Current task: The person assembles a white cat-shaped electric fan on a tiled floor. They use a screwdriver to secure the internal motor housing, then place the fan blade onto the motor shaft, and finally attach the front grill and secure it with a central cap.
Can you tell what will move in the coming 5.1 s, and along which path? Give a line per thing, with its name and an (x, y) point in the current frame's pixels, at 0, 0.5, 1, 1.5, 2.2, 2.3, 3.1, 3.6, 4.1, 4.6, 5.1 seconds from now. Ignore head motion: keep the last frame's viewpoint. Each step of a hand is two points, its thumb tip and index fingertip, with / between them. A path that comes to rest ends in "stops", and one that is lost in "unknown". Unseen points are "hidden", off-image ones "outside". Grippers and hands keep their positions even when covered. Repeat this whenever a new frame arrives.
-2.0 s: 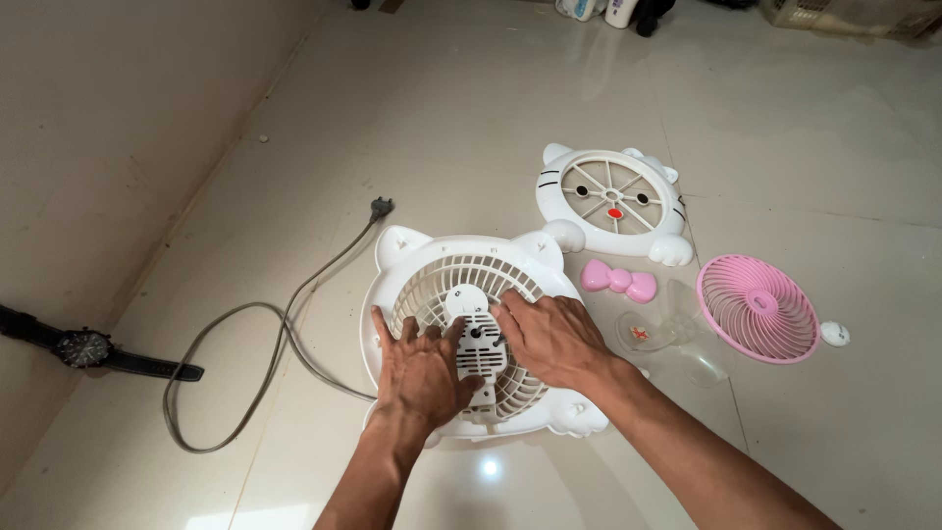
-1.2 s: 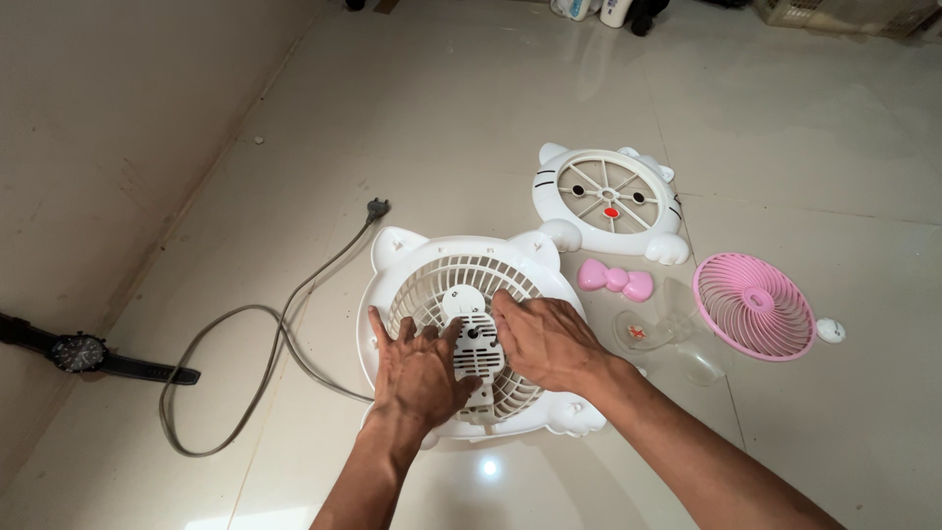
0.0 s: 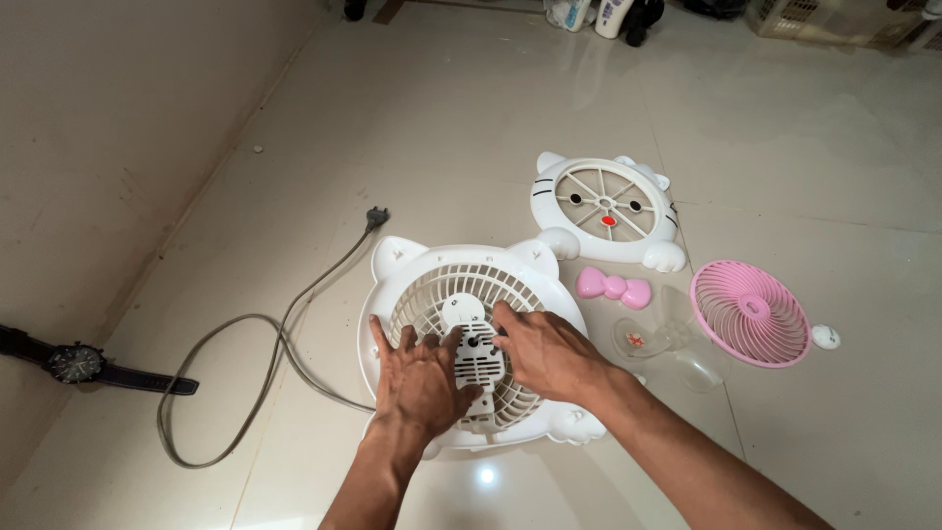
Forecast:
small black-handled screwdriver: (499, 333) (505, 335) (506, 334) (496, 315) (462, 334) (462, 333) (450, 339) stops
left hand: (481, 391)/(454, 327) (480, 391)/(455, 327) (479, 392)/(453, 327) (427, 389)/(422, 323) (405, 399)/(396, 332) (406, 399)/(396, 329) (401, 395)/(387, 314) stops
right hand: (507, 340)/(509, 326) (493, 338)/(516, 326) (493, 332)/(516, 321) (492, 318)/(502, 307) (460, 340)/(467, 329) (460, 339)/(465, 329) (449, 325)/(463, 324) (451, 328)/(461, 321) (444, 322)/(457, 316) (448, 325)/(466, 329) (463, 333)/(466, 322)

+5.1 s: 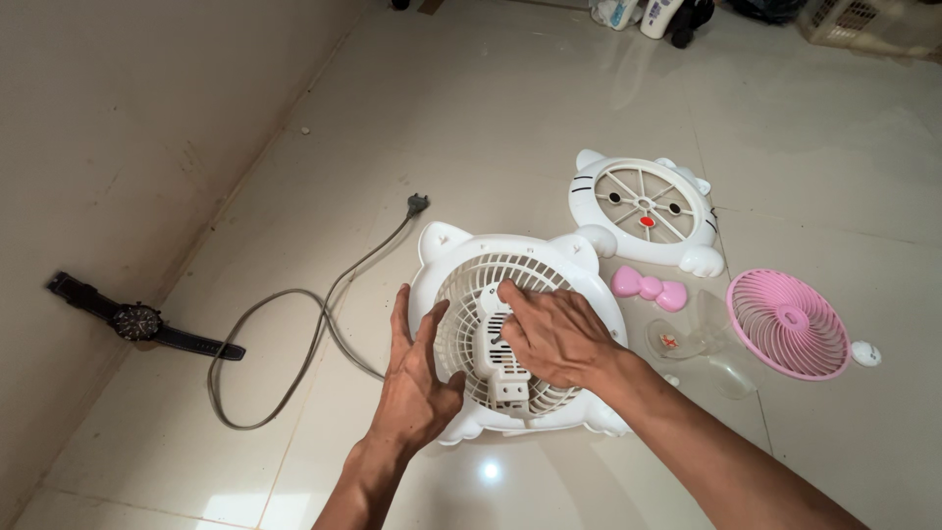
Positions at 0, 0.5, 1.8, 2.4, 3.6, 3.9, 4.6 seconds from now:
small black-handled screwdriver: (502, 330) (501, 332) (531, 261) (521, 263) (506, 270) stops
left hand: (457, 382)/(448, 297) (458, 381)/(451, 296) (459, 341)/(455, 279) (451, 337)/(454, 276) (438, 351)/(454, 277) (439, 352)/(453, 278) (440, 350)/(453, 268)
right hand: (518, 322)/(519, 311) (500, 313)/(495, 289) (528, 260)/(532, 256) (522, 262)/(526, 262) (511, 257)/(515, 254) (505, 253)/(508, 251) (512, 258)/(515, 251)

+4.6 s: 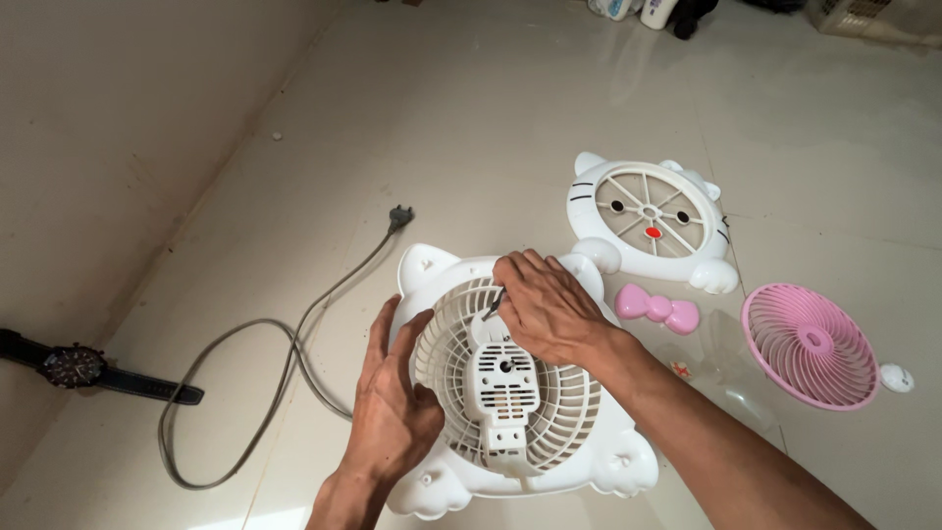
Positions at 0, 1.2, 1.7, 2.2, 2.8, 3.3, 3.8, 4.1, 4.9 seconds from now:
small black-handled screwdriver: (495, 305) (493, 298) (539, 305) (543, 319) (528, 321) (528, 316) (530, 316) (528, 316) (524, 328)
right hand: (499, 290)/(502, 281) (478, 292)/(500, 266) (535, 309)/(542, 302) (540, 318)/(547, 311) (546, 326)/(534, 311) (535, 316)/(541, 308) (535, 312)/(539, 302) (526, 313)/(538, 302) (529, 309)/(523, 289)

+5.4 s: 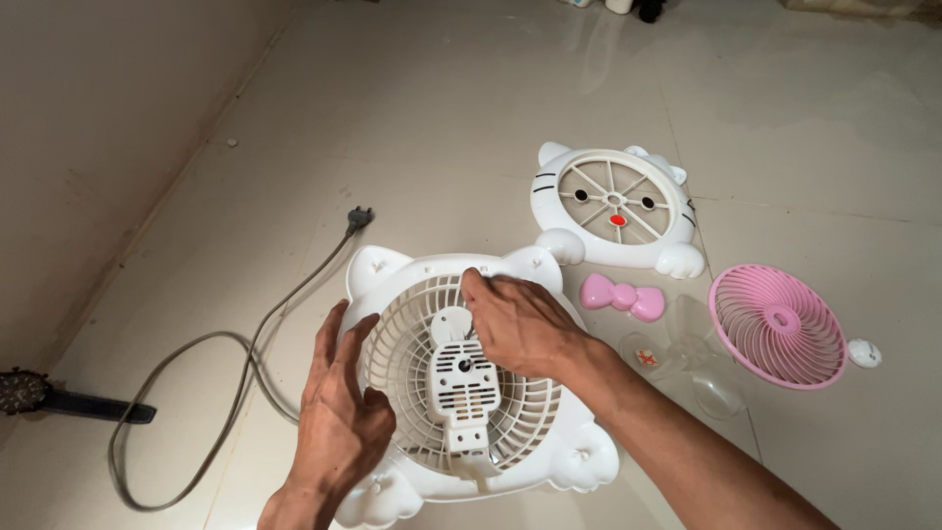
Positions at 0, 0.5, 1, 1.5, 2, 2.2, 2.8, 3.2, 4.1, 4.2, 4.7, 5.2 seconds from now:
small black-handled screwdriver: (473, 327) (472, 320) (471, 322) (482, 324) (479, 316) (475, 316) (462, 296) (451, 298) (450, 305) (447, 308) (448, 300) (455, 297)
right hand: (480, 308)/(483, 301) (467, 303)/(481, 295) (467, 310)/(489, 307) (486, 307)/(499, 301) (474, 309)/(494, 300) (471, 311)/(487, 293) (467, 300)/(476, 288) (464, 300)/(467, 285) (453, 299)/(472, 297) (450, 299)/(470, 295) (451, 298)/(463, 284) (463, 305)/(481, 291)

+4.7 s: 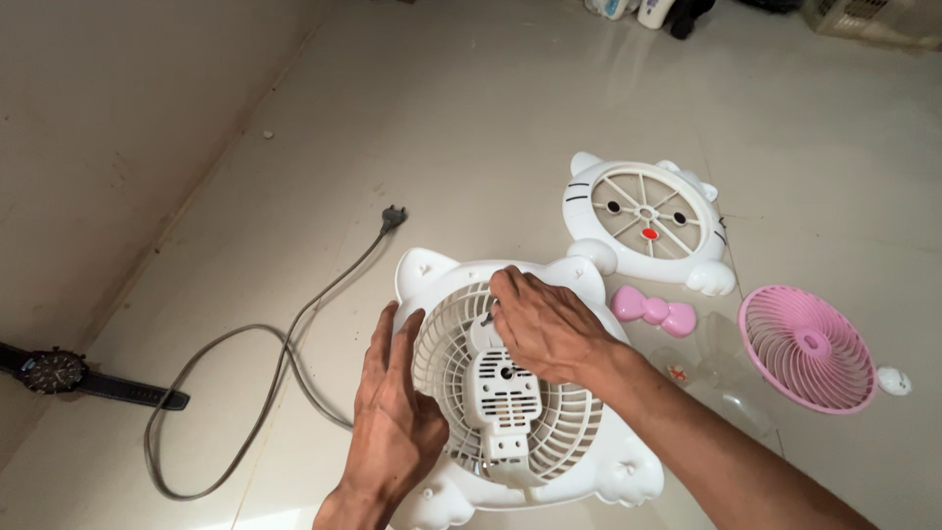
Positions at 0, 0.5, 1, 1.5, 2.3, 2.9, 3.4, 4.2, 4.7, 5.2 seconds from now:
small black-handled screwdriver: (492, 312) (495, 308) (492, 312) (488, 313) (489, 316) (528, 330) (525, 333) (515, 340) stops
left hand: (421, 406)/(418, 314) (428, 407)/(419, 310) (431, 409)/(422, 309) (435, 410)/(421, 309) (434, 414)/(418, 311) (444, 410)/(416, 309) (424, 414)/(420, 309) (427, 412)/(422, 308) (428, 411)/(421, 308) (435, 409)/(420, 310)
right hand: (496, 310)/(506, 295) (504, 317)/(520, 302) (500, 303)/(515, 297) (488, 305)/(507, 302) (502, 307)/(512, 303) (533, 325)/(535, 310) (532, 331)/(536, 322) (520, 328)/(530, 329) (515, 324)/(522, 301) (528, 331)/(537, 319)

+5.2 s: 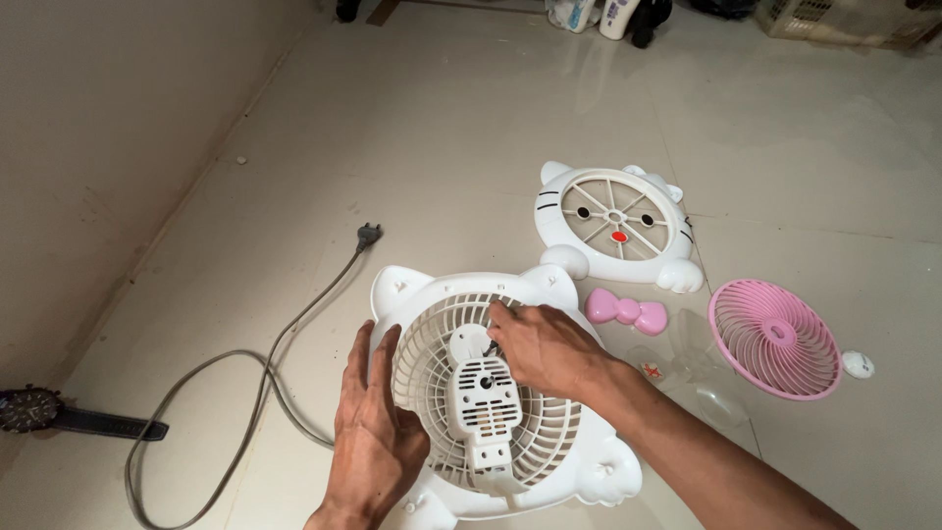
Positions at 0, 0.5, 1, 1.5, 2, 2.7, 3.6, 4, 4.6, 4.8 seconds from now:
small black-handled screwdriver: (492, 342) (493, 341) (491, 345) (497, 344) (495, 344) (489, 343) (464, 328) (463, 329) (507, 319) (535, 346)
right hand: (501, 338)/(511, 326) (495, 336)/(509, 328) (495, 339)/(504, 323) (498, 343)/(494, 306) (494, 352)/(496, 341) (493, 344)/(494, 331) (476, 327)/(469, 309) (466, 324)/(469, 311) (507, 327)/(514, 311) (531, 355)/(540, 345)

